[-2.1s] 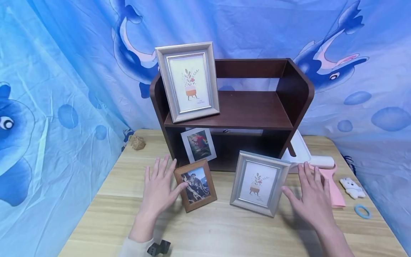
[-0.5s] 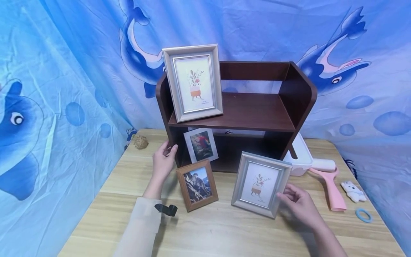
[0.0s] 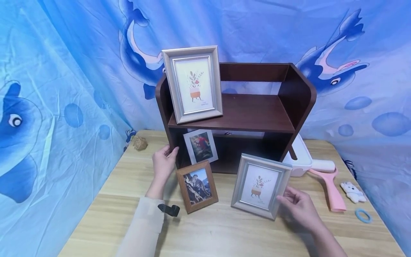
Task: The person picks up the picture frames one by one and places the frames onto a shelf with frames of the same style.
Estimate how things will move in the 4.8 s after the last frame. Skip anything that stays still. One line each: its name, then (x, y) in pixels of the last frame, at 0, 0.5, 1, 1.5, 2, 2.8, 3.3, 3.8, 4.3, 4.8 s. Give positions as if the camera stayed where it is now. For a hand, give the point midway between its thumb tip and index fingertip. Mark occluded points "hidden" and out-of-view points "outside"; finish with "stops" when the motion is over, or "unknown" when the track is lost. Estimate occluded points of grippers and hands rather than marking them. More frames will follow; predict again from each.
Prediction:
large silver picture frame with plant print: (260, 186) (271, 176) (286, 148) (291, 124) (289, 98) (271, 85) (267, 87) stops
right hand: (276, 194) (290, 186) (309, 164) (315, 138) (310, 109) (288, 88) (283, 88) (282, 101) (282, 105) (282, 106)

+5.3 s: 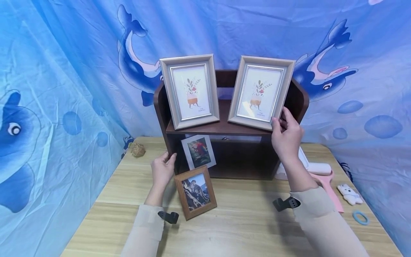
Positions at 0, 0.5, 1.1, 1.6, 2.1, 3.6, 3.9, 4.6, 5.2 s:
left hand: (170, 152) (169, 152) (169, 153) (170, 152) (170, 153) (165, 172) (166, 174) (170, 181) (175, 189)
right hand: (276, 112) (279, 121) (287, 142) (291, 151) (293, 152) (277, 147) (277, 148) (278, 153) (278, 153)

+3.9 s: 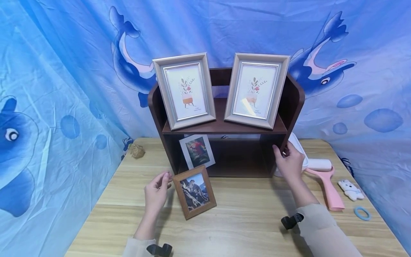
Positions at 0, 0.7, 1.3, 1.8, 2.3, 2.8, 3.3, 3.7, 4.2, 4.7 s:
small brown wooden picture frame: (195, 192) (195, 192) (195, 191) (195, 191) (195, 192) (197, 192) (207, 187) (220, 181) (228, 174) (230, 169)
left hand: (164, 175) (168, 181) (174, 189) (177, 194) (178, 197) (180, 194) (190, 188) (204, 181) (211, 172) (214, 167)

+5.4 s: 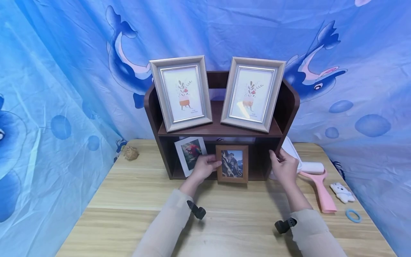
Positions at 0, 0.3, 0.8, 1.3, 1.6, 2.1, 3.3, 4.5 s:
small brown wooden picture frame: (232, 163) (233, 160) (236, 157) (237, 156) stops
left hand: (218, 162) (219, 157) (222, 152) (223, 150) (224, 148) (223, 148) (222, 154) (216, 159)

